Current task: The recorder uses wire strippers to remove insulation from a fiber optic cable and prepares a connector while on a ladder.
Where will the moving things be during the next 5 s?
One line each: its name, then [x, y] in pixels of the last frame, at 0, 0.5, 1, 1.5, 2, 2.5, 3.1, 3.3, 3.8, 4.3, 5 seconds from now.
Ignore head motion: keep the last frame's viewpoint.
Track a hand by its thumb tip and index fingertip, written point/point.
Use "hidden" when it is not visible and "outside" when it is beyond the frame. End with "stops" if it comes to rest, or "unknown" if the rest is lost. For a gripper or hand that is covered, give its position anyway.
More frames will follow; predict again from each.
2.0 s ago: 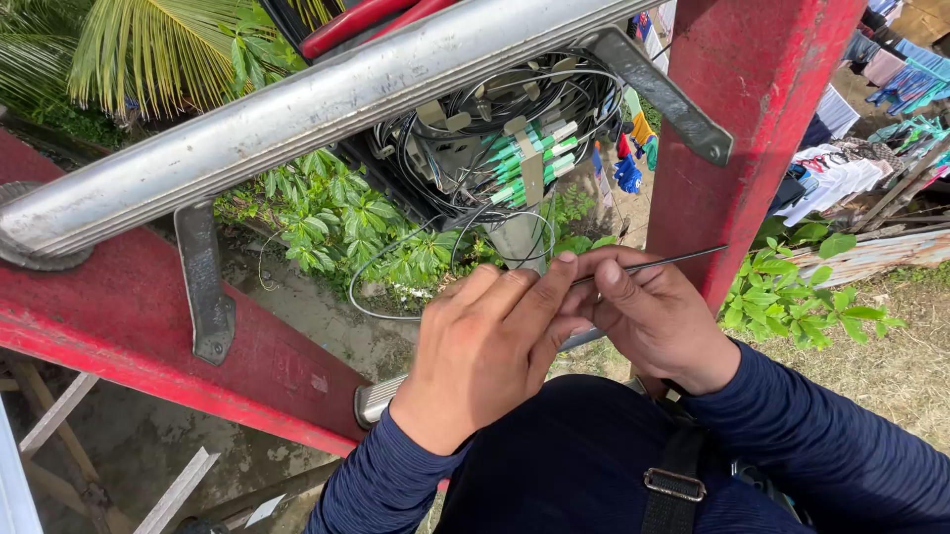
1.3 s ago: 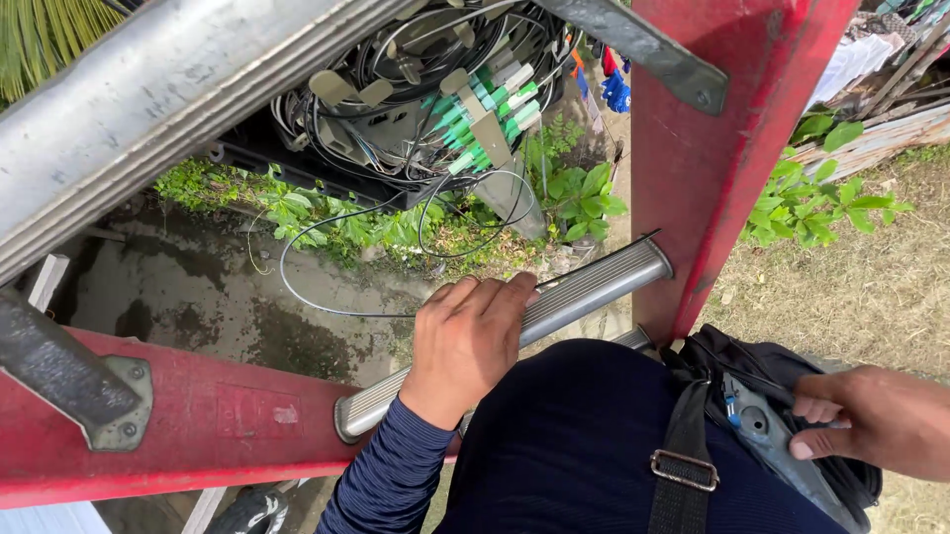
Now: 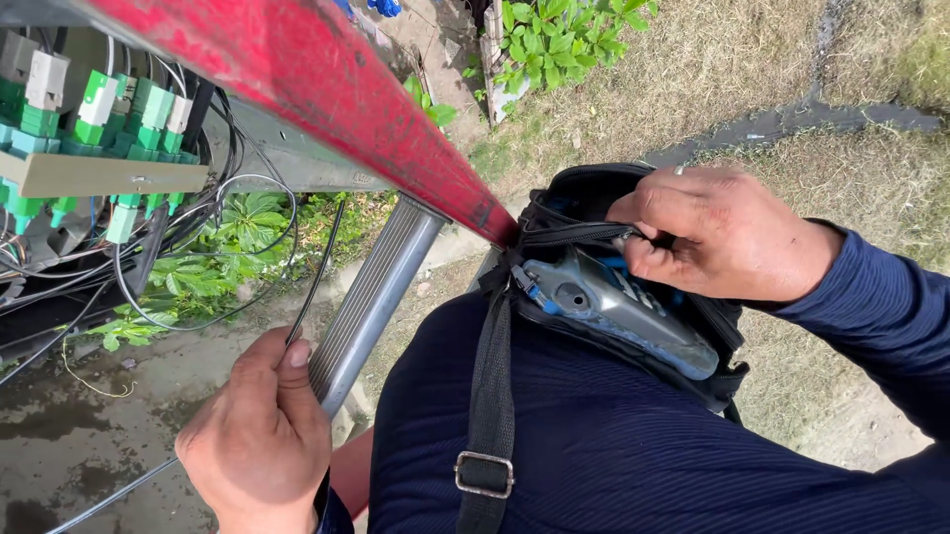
black fiber optic cable: [312, 289] [293, 293] [295, 286] [299, 284] [302, 284] [303, 280] [317, 274] [317, 275] [309, 272] [309, 276] [318, 274]
blue-handled cable stripper with blunt black head: [620, 270] [620, 270] [620, 270] [648, 276] [655, 248] [687, 258] [738, 271] [765, 271] [856, 227] [830, 190] outside
left hand: [298, 341]/[285, 337] [283, 344]/[266, 333] [283, 339]/[271, 337] [287, 332]/[270, 331] [287, 337]/[270, 327] [289, 333]/[273, 327] [296, 332]/[280, 328] [298, 333]/[281, 324] [293, 330]/[273, 324] [291, 332]/[277, 323] [299, 333]/[283, 326]
right hand: [629, 242]/[624, 227] [634, 268]/[642, 237] [705, 344]/[670, 286] [702, 329]/[684, 298] [695, 276]/[688, 279] [663, 257]/[688, 245] [724, 281]/[701, 257] [730, 258]/[724, 256] [824, 231]/[791, 237] [767, 149]/[787, 158] [833, 192]/[833, 127]

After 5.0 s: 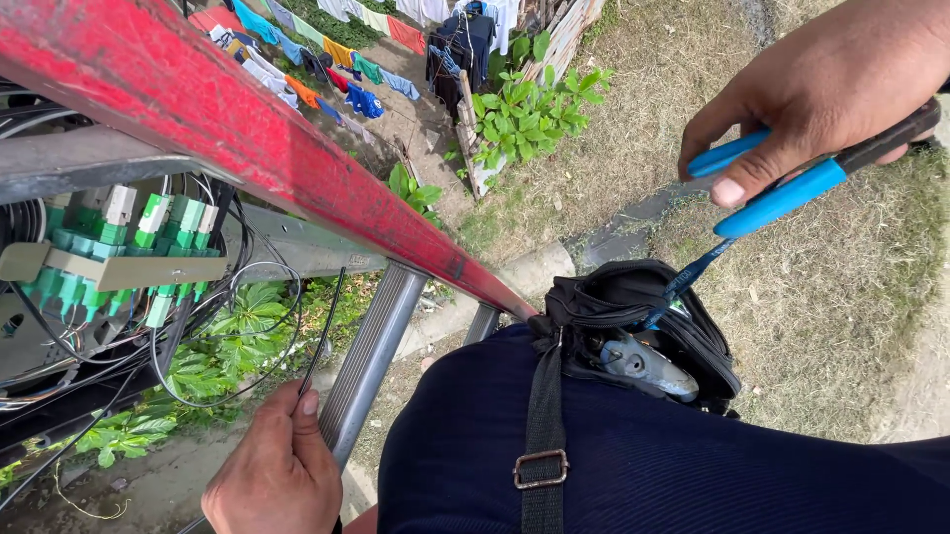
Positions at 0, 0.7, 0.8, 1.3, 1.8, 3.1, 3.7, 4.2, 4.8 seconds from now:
black fiber optic cable: [324, 335] [279, 364] [255, 391] [164, 495] [127, 494] [130, 490] [135, 515] [148, 514] [182, 495]
blue-handled cable stripper with blunt black head: [802, 175] [494, 295] [413, 305] [188, 323] [172, 287] [174, 287] [145, 378] [129, 407] [169, 377]
left hand: [309, 391]/[294, 386] [264, 419]/[256, 397] [244, 443]/[242, 432] [168, 519]/[160, 533] outside outside [151, 501]/[115, 517] [152, 512]/[154, 519] [187, 493]/[190, 497]
right hand: [743, 216]/[737, 166] [517, 379]/[425, 288] [412, 353]/[297, 236] [100, 240]/[31, 312] [89, 203]/outside [78, 209]/[16, 294] [31, 300]/outside [26, 324]/outside [21, 306]/[59, 382]

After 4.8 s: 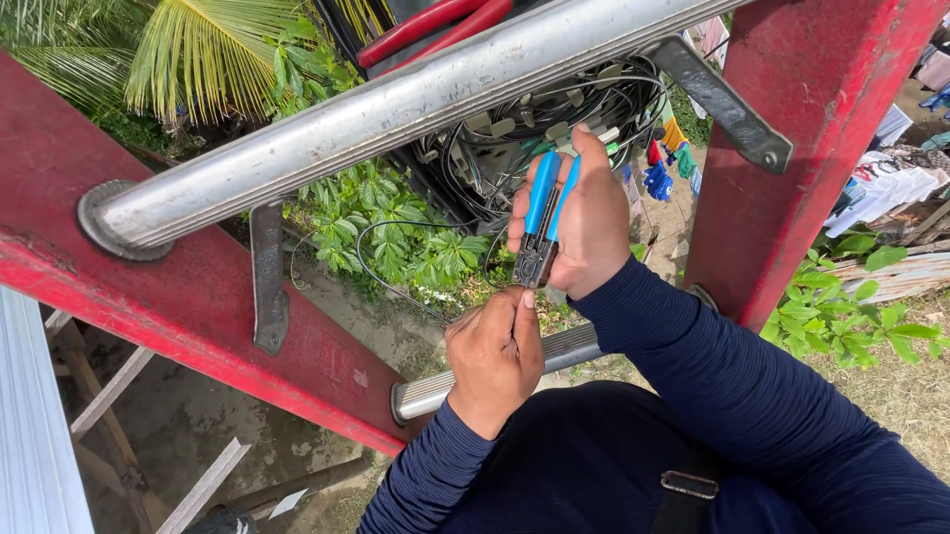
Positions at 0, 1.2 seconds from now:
black fiber optic cable: [525, 292] [454, 313]
blue-handled cable stripper with blunt black head: [543, 223] [591, 325]
left hand: [529, 294]/[528, 297] [454, 326]/[453, 329]
right hand: [587, 126]/[539, 174] [562, 309]/[559, 300]

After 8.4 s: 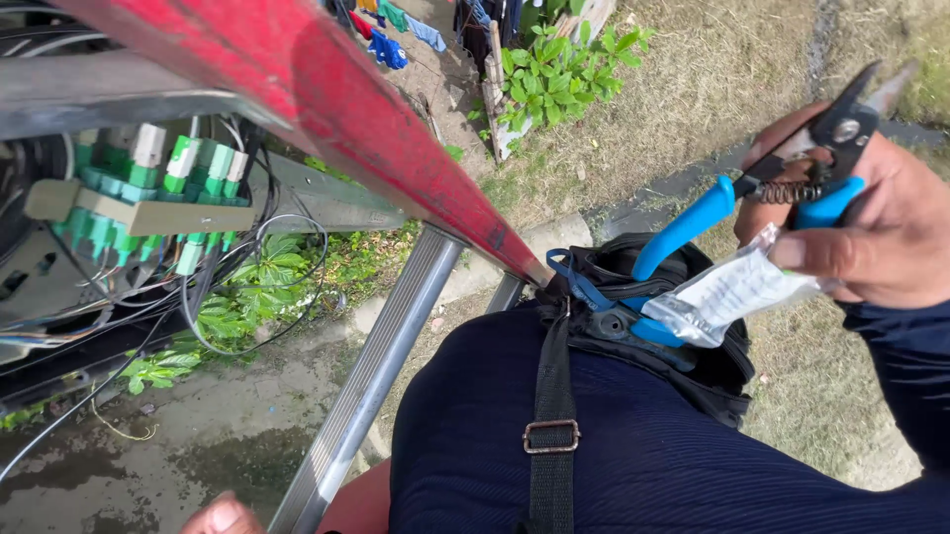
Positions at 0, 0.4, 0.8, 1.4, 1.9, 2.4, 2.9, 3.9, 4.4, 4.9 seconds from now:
black fiber optic cable: hidden outside outside [224, 513] [191, 513] outside outside [179, 528] outside [189, 508]
blue-handled fiber stripper with pointed jaws: [794, 163] [354, 315] [271, 309] [149, 355] [158, 381] [176, 390] [184, 378] [161, 386] [152, 375] [159, 391]
small clear zip bag with white label: [730, 289] [275, 427] [198, 446] [251, 489] [209, 456] [199, 428] [215, 428] [198, 461] [224, 434] [220, 449]
left hand: [242, 502]/[249, 508] [287, 505]/[238, 449] [169, 495]/[168, 475] [235, 475]/[208, 472] [198, 464]/[169, 489] [217, 437]/[234, 437] [212, 442]/[219, 459] [196, 471]/[151, 480] [260, 438]/[225, 437] [229, 467]/[198, 435]
right hand: [758, 252]/[751, 183] [349, 386]/[342, 301] [297, 347]/[278, 297] [246, 418]/[200, 409] [240, 446]/[241, 420] [244, 450]/[258, 425] [252, 419]/[277, 416] [260, 411]/[201, 429] [259, 421]/[199, 415] [264, 439]/[207, 424]

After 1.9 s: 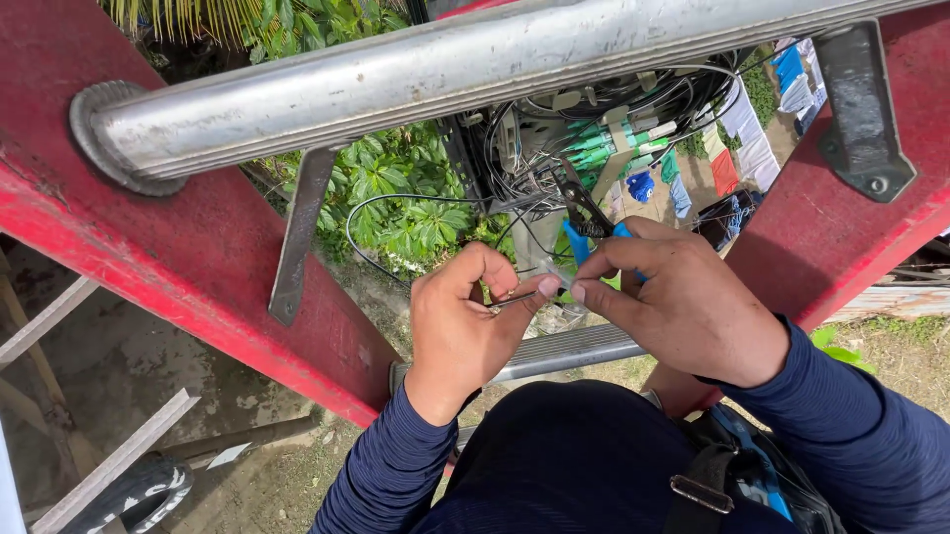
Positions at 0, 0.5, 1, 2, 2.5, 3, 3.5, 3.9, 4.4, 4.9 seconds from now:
black fiber optic cable: [509, 301] [399, 268] [400, 270] [515, 303] [409, 268] [491, 294] [487, 291] [455, 283] [471, 293] [480, 296]
blue-handled fiber stripper with pointed jaws: [588, 220] [568, 231] [566, 228] [599, 226] [627, 221] [607, 230] [623, 211] [684, 154] [668, 177] [607, 212]
small clear zip bag with white label: [555, 285] [545, 262] [551, 271] [564, 283] [577, 284] [567, 289] [572, 280] [543, 247] [556, 262] [568, 272]
green and white fiber connector: hidden hidden hidden hidden hidden hidden hidden [655, 168] [615, 232] hidden
left hand: [554, 283]/[518, 276] [552, 278]/[551, 288] [555, 278]/[542, 291] [567, 287]/[545, 264] [564, 305]/[553, 283] [553, 302]/[541, 264] [548, 297]/[545, 260] [523, 278]/[513, 249] [528, 284]/[517, 261] [543, 295]/[537, 278]
right hand: [577, 300]/[583, 286] [554, 302]/[568, 297] [566, 290]/[576, 304] [616, 296]/[588, 270] [630, 303]/[618, 266] [614, 315]/[600, 272] [611, 296]/[610, 261] [710, 184]/[691, 179] [639, 239]/[633, 228] [597, 289]/[592, 262]

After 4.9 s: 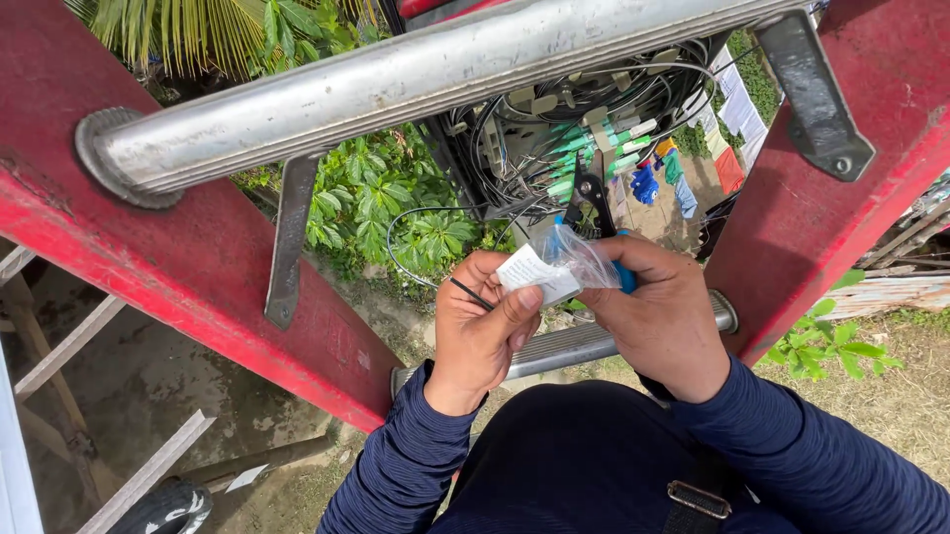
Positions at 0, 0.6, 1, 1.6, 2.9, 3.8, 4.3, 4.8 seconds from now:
black fiber optic cable: [471, 294] [459, 288] [467, 287] [434, 278] [422, 287] [512, 280] [533, 283] [525, 272]
blue-handled fiber stripper with pointed jaws: [591, 208] [628, 219] [591, 220] [627, 123] hidden [554, 276] [563, 279] [577, 303]
small clear zip bag with white label: [555, 267] [538, 251] [554, 256] [508, 225] [485, 245] [580, 273] stops
left hand: [531, 289]/[525, 274] [513, 280]/[513, 269] [523, 282]/[518, 272] [490, 267]/[481, 257] [481, 275]/[466, 259] [560, 296]/[555, 281] [580, 306]/[566, 281] [565, 282]/[563, 296]
right hand: [585, 284]/[579, 257] [598, 288]/[594, 243] [576, 306]/[592, 281] [678, 97]/[672, 118] [728, 385]/[709, 330] [655, 278]/[660, 219] [607, 301]/[615, 286] [626, 308]/[597, 279]

